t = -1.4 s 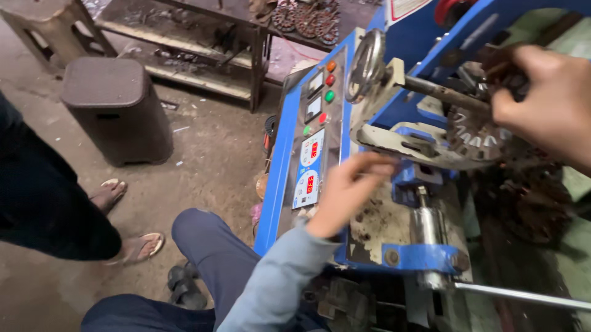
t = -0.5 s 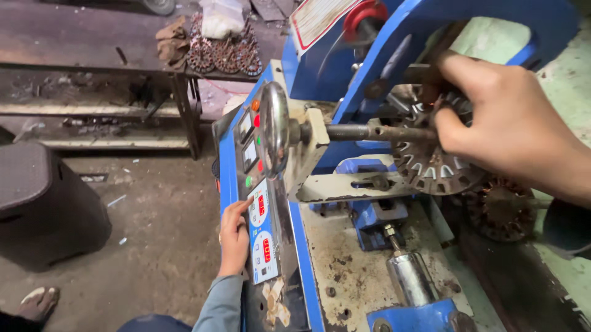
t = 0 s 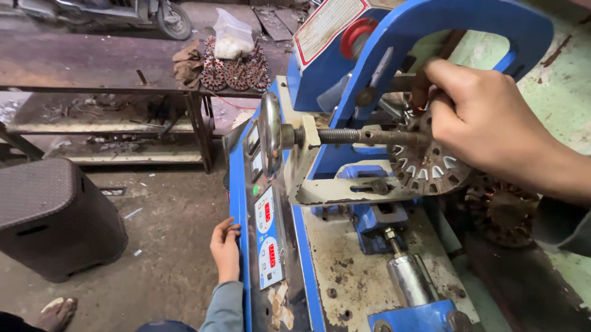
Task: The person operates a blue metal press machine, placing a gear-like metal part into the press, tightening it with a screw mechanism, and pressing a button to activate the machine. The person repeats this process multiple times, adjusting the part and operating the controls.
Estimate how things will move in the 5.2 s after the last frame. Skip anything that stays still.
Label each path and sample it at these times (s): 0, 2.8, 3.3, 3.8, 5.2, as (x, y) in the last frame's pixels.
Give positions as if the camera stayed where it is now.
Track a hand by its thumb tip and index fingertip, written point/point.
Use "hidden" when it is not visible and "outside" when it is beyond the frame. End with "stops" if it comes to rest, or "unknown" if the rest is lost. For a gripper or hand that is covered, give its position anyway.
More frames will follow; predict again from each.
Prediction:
left hand: (231, 229)/(232, 216) (239, 235)/(240, 249) (244, 236)/(238, 224) (236, 246)/(239, 216) (231, 240)/(237, 228)

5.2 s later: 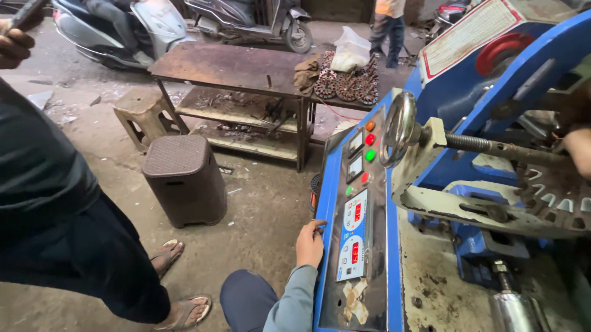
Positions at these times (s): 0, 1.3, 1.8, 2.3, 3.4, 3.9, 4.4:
round slotted metal stator with copper windings: hidden (584, 180) (583, 178) (574, 181) (549, 180) (546, 171) (553, 169)

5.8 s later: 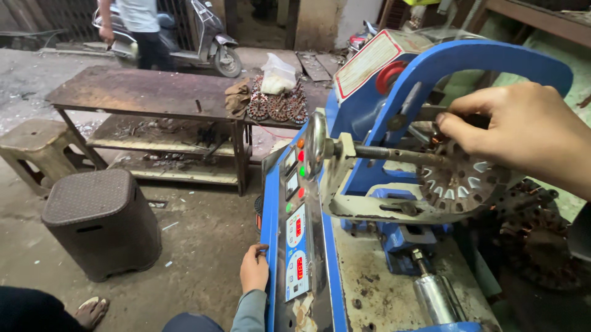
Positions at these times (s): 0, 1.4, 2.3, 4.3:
round slotted metal stator with copper windings: (459, 171) (456, 173) (454, 174) (459, 159)
left hand: (260, 253)/(265, 245) (260, 254)/(265, 245) (260, 256)/(264, 247) (499, 176)/(436, 145)
right hand: (445, 127)/(453, 126) (439, 129)/(460, 124) (441, 125)/(458, 124) outside

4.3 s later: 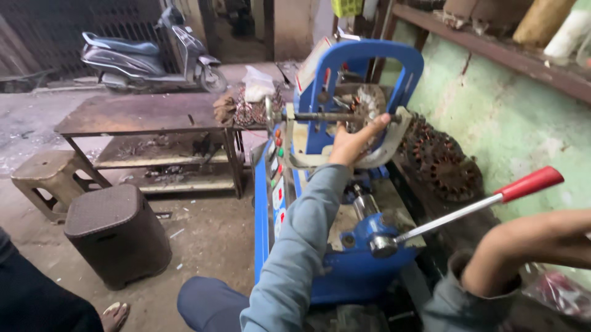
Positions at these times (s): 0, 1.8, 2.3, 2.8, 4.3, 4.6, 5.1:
round slotted metal stator with copper windings: (368, 115) (367, 117) (365, 118) (361, 123) hidden (374, 127) (368, 124)
steel lever with red handle: (478, 206) hidden (453, 208) stops
left hand: (384, 120)/(358, 111) (379, 150)/(355, 123) (376, 147)/(353, 120) (290, 192)/(291, 188) (265, 210)/(274, 191) (265, 208)/(270, 191) (259, 213)/(257, 198)

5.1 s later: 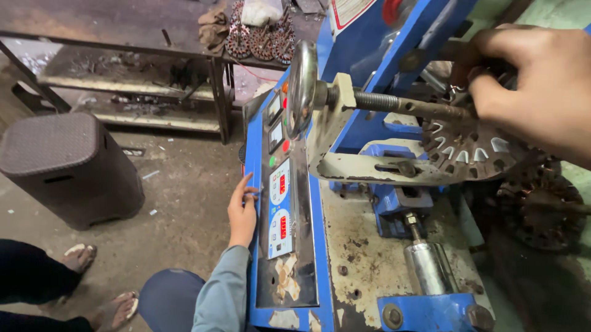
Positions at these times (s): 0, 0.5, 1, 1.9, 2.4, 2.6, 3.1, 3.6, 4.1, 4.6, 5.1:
left hand: (248, 196)/(248, 176) (242, 197)/(243, 184) (247, 197)/(243, 187) (249, 197)/(241, 186) (249, 197)/(242, 185) (250, 197)/(242, 185) (249, 198)/(241, 186) (250, 196)/(243, 185) stops
right hand: (477, 82)/(465, 68) (478, 78)/(468, 69) (480, 74)/(467, 67) (493, 65)/(472, 61) (499, 63)/(479, 53) (502, 63)/(476, 67) (486, 58)/(478, 50) (479, 66)/(466, 55) (477, 66)/(459, 57) (470, 65)/(452, 62) (468, 68)/(451, 61)

